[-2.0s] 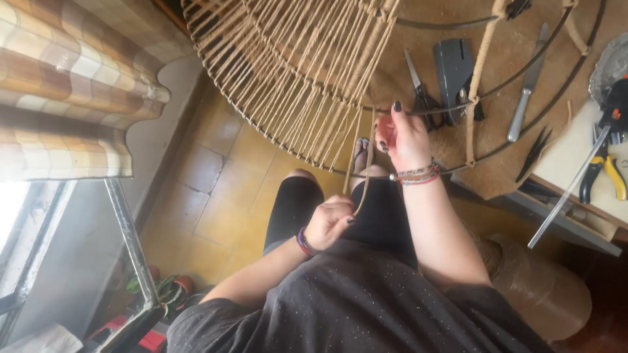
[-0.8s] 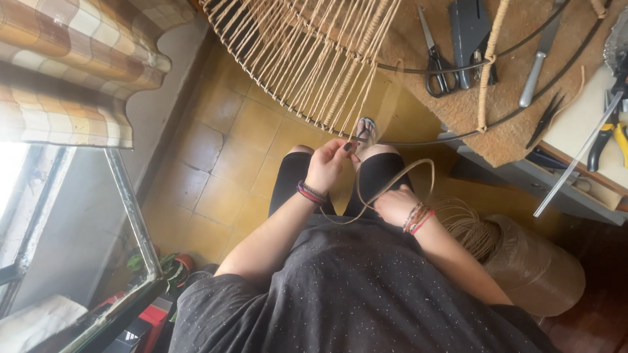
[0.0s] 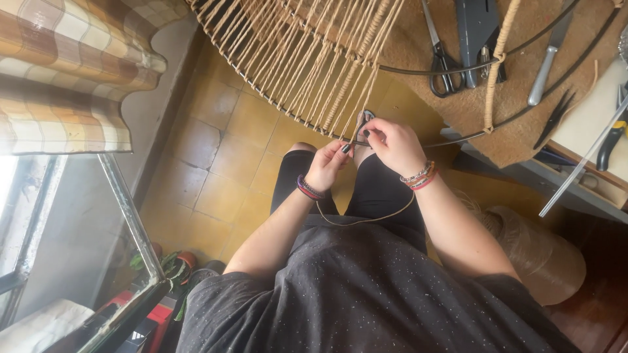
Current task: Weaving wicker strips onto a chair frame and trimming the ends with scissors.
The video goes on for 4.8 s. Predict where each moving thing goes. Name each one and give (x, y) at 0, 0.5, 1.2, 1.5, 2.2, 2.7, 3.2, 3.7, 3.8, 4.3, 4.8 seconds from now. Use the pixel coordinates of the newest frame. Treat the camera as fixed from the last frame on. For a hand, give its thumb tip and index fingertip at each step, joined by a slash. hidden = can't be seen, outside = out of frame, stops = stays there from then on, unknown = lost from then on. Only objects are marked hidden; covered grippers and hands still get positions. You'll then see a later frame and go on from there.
tan wicker strand: (368, 221) (379, 175) (400, 194) (384, 155) (331, 217) (385, 190) (408, 88) (416, 3) outside (380, 146) (405, 142)
left hand: (348, 146)/(356, 153) (365, 107)/(367, 103) (349, 145)/(359, 146) (353, 155)/(358, 181) (341, 149)/(348, 161) (347, 109)/(341, 110) (372, 76)/(379, 80) (413, 30)/(396, 63) (405, 12)/(387, 36) (374, 180)/(370, 181) (366, 178)/(350, 112)
right hand: (369, 133)/(365, 130) (357, 131)/(354, 143) (430, 187)/(414, 175) (385, 193)/(384, 201) (362, 180)/(351, 166) (350, 109)/(355, 119) (381, 82)/(373, 94) (373, 77)/(375, 96) (385, 72)/(370, 86) (402, 66)/(382, 93) (392, 80)/(375, 81)

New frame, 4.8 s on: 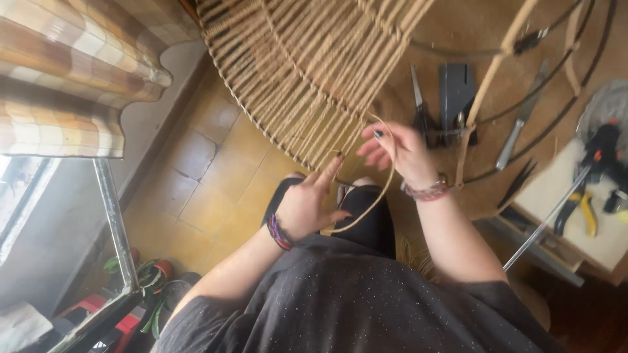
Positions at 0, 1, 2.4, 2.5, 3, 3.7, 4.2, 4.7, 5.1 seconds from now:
tan wicker strand: (386, 188) (363, 131) (400, 112) (400, 107) (427, 212) (434, 162) (411, 172) outside outside
left hand: (348, 216)/(339, 156) (376, 159)/(365, 134) (386, 159)/(371, 178) (375, 147)/(367, 167) (352, 144)/(356, 129) (384, 147)/(381, 111) (429, 131)/(409, 124) outside outside
right hand: (379, 133)/(364, 131) (366, 123)/(375, 133) (443, 54)/(419, 73) (444, 46)/(403, 77) (463, 132)/(448, 129) (457, 59)/(446, 54) (417, 33)/(416, 39) outside/(464, 9) outside

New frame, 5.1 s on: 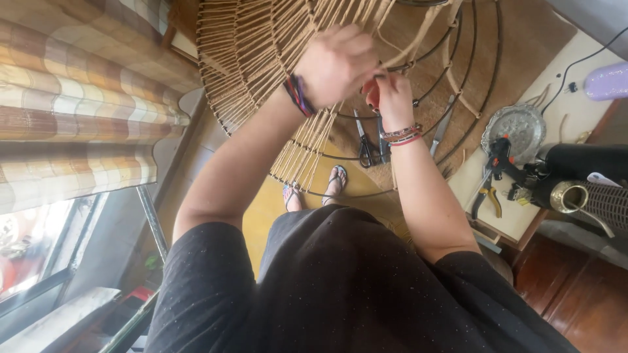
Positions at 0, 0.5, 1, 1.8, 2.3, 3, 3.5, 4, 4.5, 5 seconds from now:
tan wicker strand: (391, 54) (353, 134) (373, 236) (370, 70) (372, 72) (432, 18) outside (414, 157) (410, 50) (406, 19)
left hand: (385, 68)/(371, 66) (334, 158)/(335, 159) (344, 183)/(339, 124) (367, 123)/(362, 106) (387, 120)/(379, 121) (418, 0)/outside outside/(411, 5) (361, 108)/(357, 122) (390, 81)/(386, 48) (422, 71)/(428, 17)
right hand: (378, 70)/(365, 93) (377, 65)/(365, 82) (378, 61)/(364, 84) (390, 55)/(377, 55) (377, 55)/(379, 71) (398, 31)/(395, 30) (454, 29)/(445, 18) (437, 12)/(424, 14) outside/(426, 8) (422, 1)/(423, 7)

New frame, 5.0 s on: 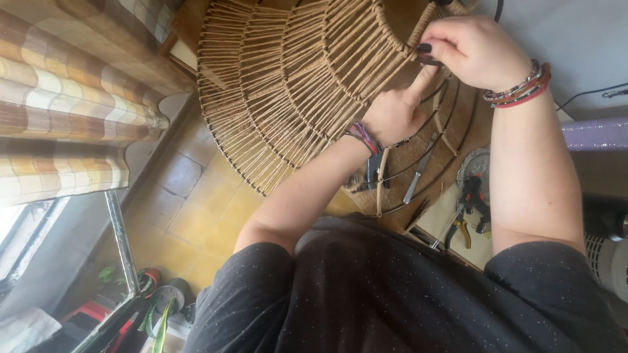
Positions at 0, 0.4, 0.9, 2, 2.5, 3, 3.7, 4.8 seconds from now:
tan wicker strand: (414, 57) (492, 54) (375, 95) (334, 140) (330, 144) (336, 133) (387, 77) (381, 83)
left hand: (420, 104)/(434, 58) (401, 47)/(440, 56) (353, 119)/(366, 132) (304, 185)/(310, 196) (293, 207)/(293, 215) (311, 163)/(302, 178) (379, 104)/(377, 89) (364, 110)/(363, 119)
right hand: (430, 44)/(430, 49) (410, 123)/(425, 128) (407, 184)/(404, 171) (367, 91)/(373, 99) (367, 88)/(373, 95) (366, 90)/(372, 96) (379, 106)/(369, 98) (394, 176)/(393, 169)

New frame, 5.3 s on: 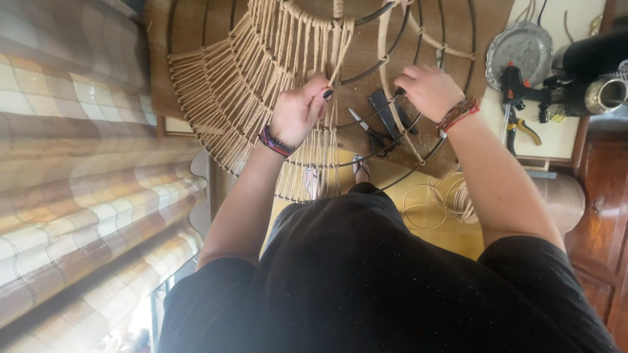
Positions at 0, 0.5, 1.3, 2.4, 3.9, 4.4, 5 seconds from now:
tan wicker strand: (339, 64) (342, 60) (339, 57) (341, 57) (352, 44) (417, 118) (429, 123)
black-handled scissors: (369, 131) (369, 131) hidden hidden (388, 173) (414, 99) (390, 68)
black binder clip: (399, 92) (403, 94) (357, 88) (348, 80) stops
left hand: (328, 89)/(328, 102) (325, 90)/(329, 97) (322, 87)/(323, 100) (325, 87)/(326, 100) (328, 79)/(345, 65) (312, 30)/(344, 5) (326, 36)/(357, 15)
right hand: (407, 96)/(402, 85) (411, 91)/(402, 86) (356, 97)/(363, 88) (348, 97)/(353, 84) (392, 180)/(395, 180) (406, 126)/(420, 104) (392, 91)/(424, 85)

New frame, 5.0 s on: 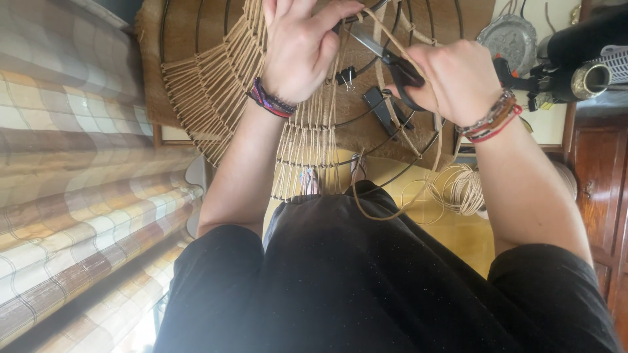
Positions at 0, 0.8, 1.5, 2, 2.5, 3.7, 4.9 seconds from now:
tan wicker strand: (432, 108) (429, 112) (389, 91) (373, 22) (401, 97) (494, 51) outside
black-handled scissors: (388, 59) (370, 47) (444, 81) (394, 25) (412, 120) (579, 100) (530, 109)
left hand: (325, 29)/(355, 5) (325, 31)/(358, 9) (349, 25)/(359, 7) (359, 7)/(358, 9) (385, 104)/(398, 108) (499, 117)/(532, 107) outside
right hand: (390, 82)/(421, 75) (379, 74)/(393, 47) (428, 111)/(427, 100) (385, 29)/(401, 21) (397, 131)/(413, 116) (555, 123)/(568, 109) (527, 124)/(529, 112)

